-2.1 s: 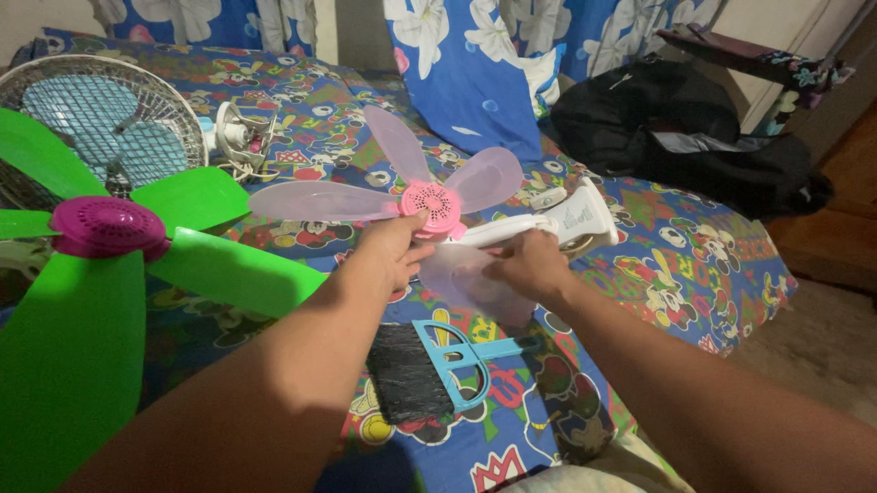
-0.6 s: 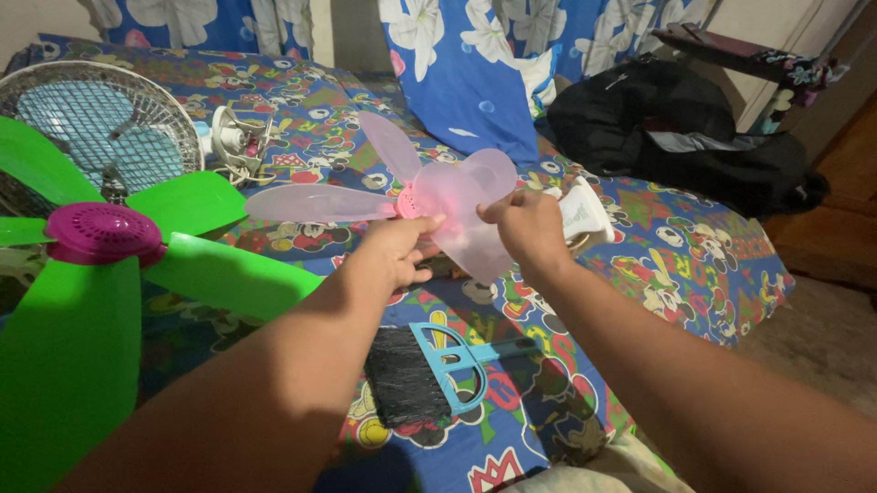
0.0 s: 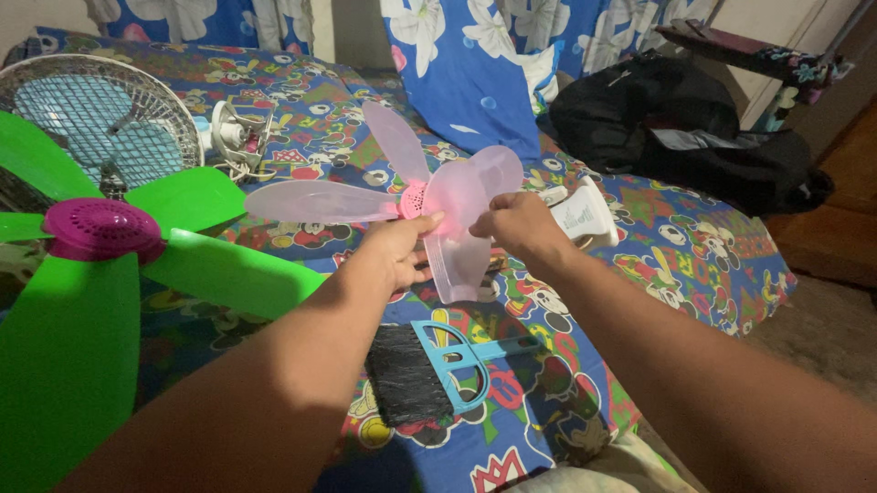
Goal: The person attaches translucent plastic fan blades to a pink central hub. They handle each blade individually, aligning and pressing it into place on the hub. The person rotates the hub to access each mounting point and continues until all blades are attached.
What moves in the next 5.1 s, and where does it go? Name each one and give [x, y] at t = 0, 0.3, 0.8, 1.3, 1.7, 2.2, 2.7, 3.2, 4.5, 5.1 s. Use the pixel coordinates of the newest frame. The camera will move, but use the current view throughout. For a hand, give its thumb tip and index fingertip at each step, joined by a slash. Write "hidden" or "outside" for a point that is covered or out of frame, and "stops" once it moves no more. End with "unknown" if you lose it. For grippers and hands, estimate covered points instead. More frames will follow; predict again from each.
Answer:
translucent pink fan blade: [456, 230] [468, 200] [470, 209] [472, 213] [477, 211] [480, 206] [472, 236] [482, 269] [496, 286] [497, 265]
left hand: [441, 217]/[431, 212] [440, 213]/[429, 218] [439, 231]/[431, 228] [439, 234]/[433, 230] [438, 225]/[431, 230] [439, 235]/[431, 230] [441, 240]/[432, 228] [441, 234]/[428, 230] [432, 212]/[421, 216] [441, 220]/[432, 222]
right hand: [477, 227]/[481, 225] [485, 206]/[493, 216] [489, 210]/[492, 216] [485, 198]/[515, 163] [507, 192]/[510, 193] [508, 198]/[540, 181] [458, 230]/[470, 193] [460, 256]/[484, 239] [479, 265]/[487, 253] [488, 235]/[494, 234]

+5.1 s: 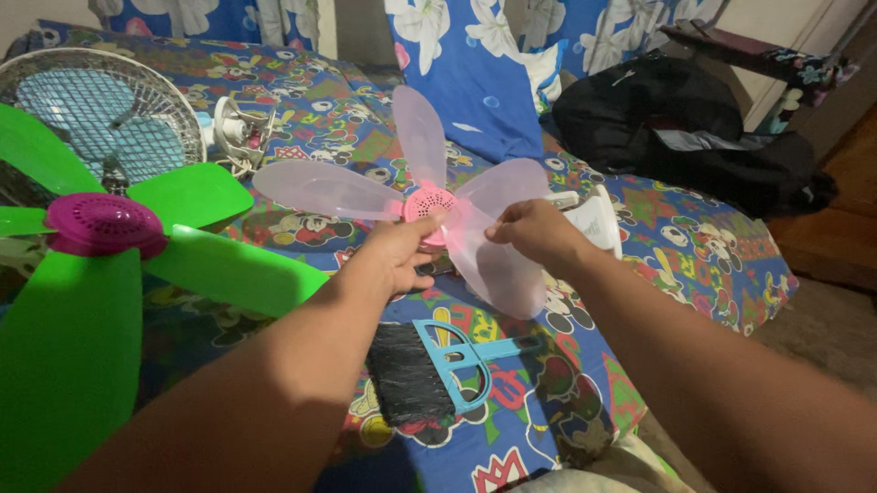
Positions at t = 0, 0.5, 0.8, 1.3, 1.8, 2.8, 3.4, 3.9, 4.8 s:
small white clip fan with pink hub: [433, 212] [433, 214] [432, 210] [437, 196] [442, 187] stops
translucent pink fan blade: [497, 263] [503, 263] [522, 272] [523, 276] [522, 272] [519, 273] stops
translucent pink fan blade: [323, 190] [324, 187] [321, 186] [323, 163] stops
left hand: [442, 217]/[433, 219] [428, 204]/[422, 212] [425, 201]/[422, 207] [429, 183]/[420, 183] [433, 171]/[423, 176] [438, 174]/[427, 180] stops
right hand: [489, 233]/[496, 232] [490, 230]/[490, 232] [507, 241]/[509, 241] [506, 250]/[507, 252] [510, 245]/[508, 246] [506, 238]/[506, 240] [498, 235]/[502, 234] [491, 227]/[498, 235] [464, 260]/[497, 217]

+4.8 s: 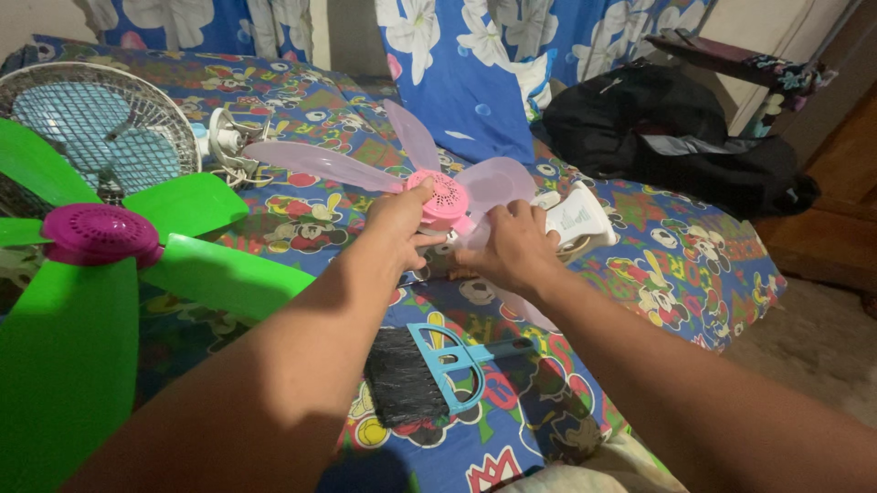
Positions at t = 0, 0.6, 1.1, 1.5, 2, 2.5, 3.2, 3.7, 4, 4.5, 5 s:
small white clip fan with pink hub: [437, 197] [433, 198] [431, 204] [432, 203] [433, 201] [435, 211] [436, 204] [437, 217] [442, 209] stops
translucent pink fan blade: [508, 278] [499, 272] [489, 262] [490, 258] [490, 257] [500, 291] [506, 297] [510, 304] [516, 302] [523, 306] [523, 309]
translucent pink fan blade: [321, 164] [317, 166] [316, 175] [318, 171] [319, 168] [320, 174] [320, 166] [303, 256] [303, 256] [314, 262] [324, 268]
left hand: [430, 182]/[426, 190] [425, 181]/[422, 192] [421, 187]/[420, 199] [423, 188]/[425, 198] [426, 189]/[427, 196] [427, 197]/[427, 206] [432, 202]/[419, 179] [430, 213]/[421, 196] [441, 209]/[436, 211] [436, 224]/[435, 222] [370, 254]/[382, 226]
right hand: [457, 263]/[490, 221] [469, 303]/[481, 202] [471, 283]/[486, 207] [461, 275]/[482, 208] [458, 276]/[480, 208] [451, 286]/[475, 210] [479, 256]/[456, 195] [441, 263]/[458, 189] [436, 258]/[453, 165] [436, 253]/[452, 178] [436, 256]/[443, 182]

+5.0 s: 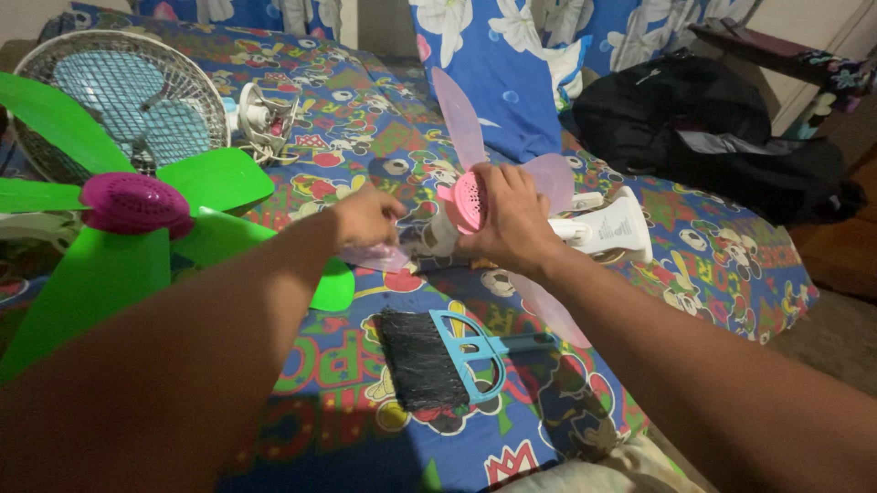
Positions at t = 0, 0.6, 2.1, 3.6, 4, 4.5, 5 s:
translucent pink fan blade: [349, 252] [361, 254] [327, 221] [343, 164] [348, 160] [351, 153] [379, 162]
left hand: [394, 241]/[407, 214] [374, 288]/[393, 243] [383, 273]/[402, 222] [424, 238]/[408, 206] [433, 231]/[425, 195] [441, 231]/[436, 165] [393, 160]/[370, 115]

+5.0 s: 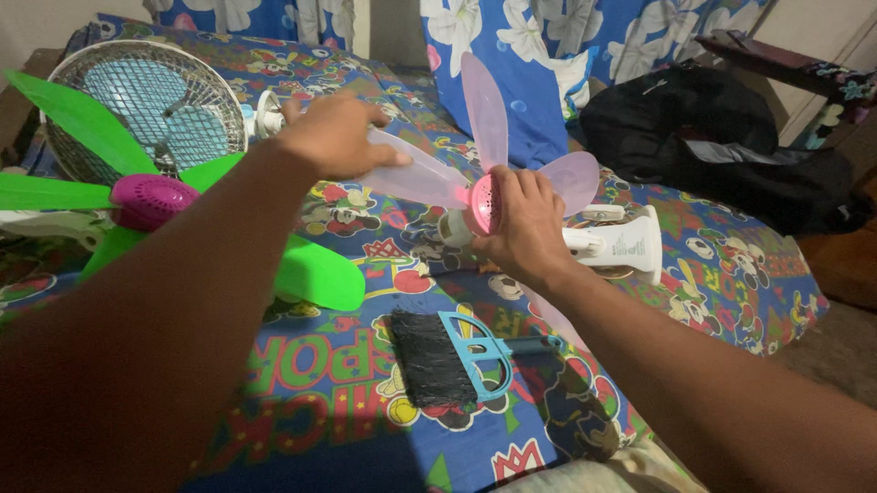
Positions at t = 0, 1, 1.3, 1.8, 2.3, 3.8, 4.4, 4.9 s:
small white clip fan with pink hub: [488, 205] [487, 206] [485, 206] [486, 202] [496, 195] [520, 167] [524, 169] [531, 169]
translucent pink fan blade: [551, 311] [551, 311] [550, 309] [552, 309] [556, 295] [563, 267] [568, 268] [571, 271]
translucent pink fan blade: [393, 167] [394, 174] [393, 174] [390, 171] [400, 165] [428, 118] [429, 119] [438, 114]
left hand: [407, 166]/[384, 123] [403, 166]/[393, 132] [402, 167]/[393, 134] [376, 132]/[363, 109] [390, 125]/[382, 115] [453, 128]/[444, 118] [489, 143]/[495, 151] [501, 143]/[503, 155]
right hand: [477, 248]/[494, 169] [472, 248]/[490, 169] [475, 246]/[487, 170] [477, 244]/[489, 168] [486, 235]/[497, 158] [513, 202]/[529, 129] [515, 207]/[532, 131] [518, 210]/[544, 132]

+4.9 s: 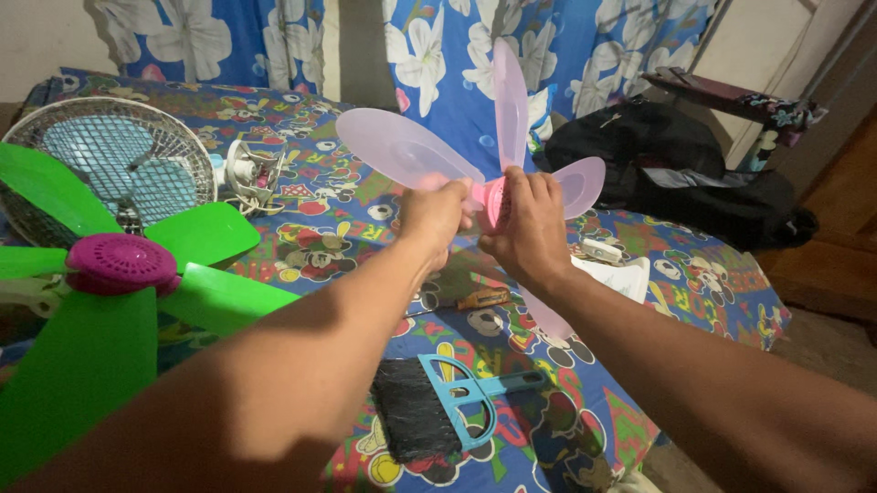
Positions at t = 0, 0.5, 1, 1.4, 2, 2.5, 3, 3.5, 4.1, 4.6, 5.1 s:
small white clip fan with pink hub: [499, 204] [503, 199] [497, 204] [493, 211] [487, 212] [475, 215] [475, 219] [476, 205] [473, 208] [466, 217] [464, 221]
translucent pink fan blade: [544, 304] [547, 304] [547, 304] [543, 301] [539, 281] [536, 281] [534, 282] [534, 272] [535, 271] [517, 266] [517, 269]
translucent pink fan blade: [404, 153] [409, 149] [399, 163] [394, 172] [381, 181] [368, 189] [367, 196] [370, 183] [369, 193] [358, 201] [356, 205]
left hand: [468, 180]/[471, 191] [473, 179]/[475, 191] [498, 198]/[490, 206] [494, 201]/[486, 193] [490, 217]/[470, 209] [481, 221]/[462, 210] [474, 229]/[461, 216] [477, 210]/[464, 205] [473, 210]/[460, 206] [466, 213]/[461, 214] [465, 210]/[459, 219]
right hand: [488, 244]/[508, 168] [493, 233]/[513, 165] [483, 231]/[503, 166] [490, 255]/[515, 175] [560, 248]/[559, 216] [563, 267]/[556, 252] [565, 285]/[551, 264] [574, 271]/[556, 258] [546, 235]/[551, 225] [499, 299]/[524, 225] [513, 298]/[524, 231]

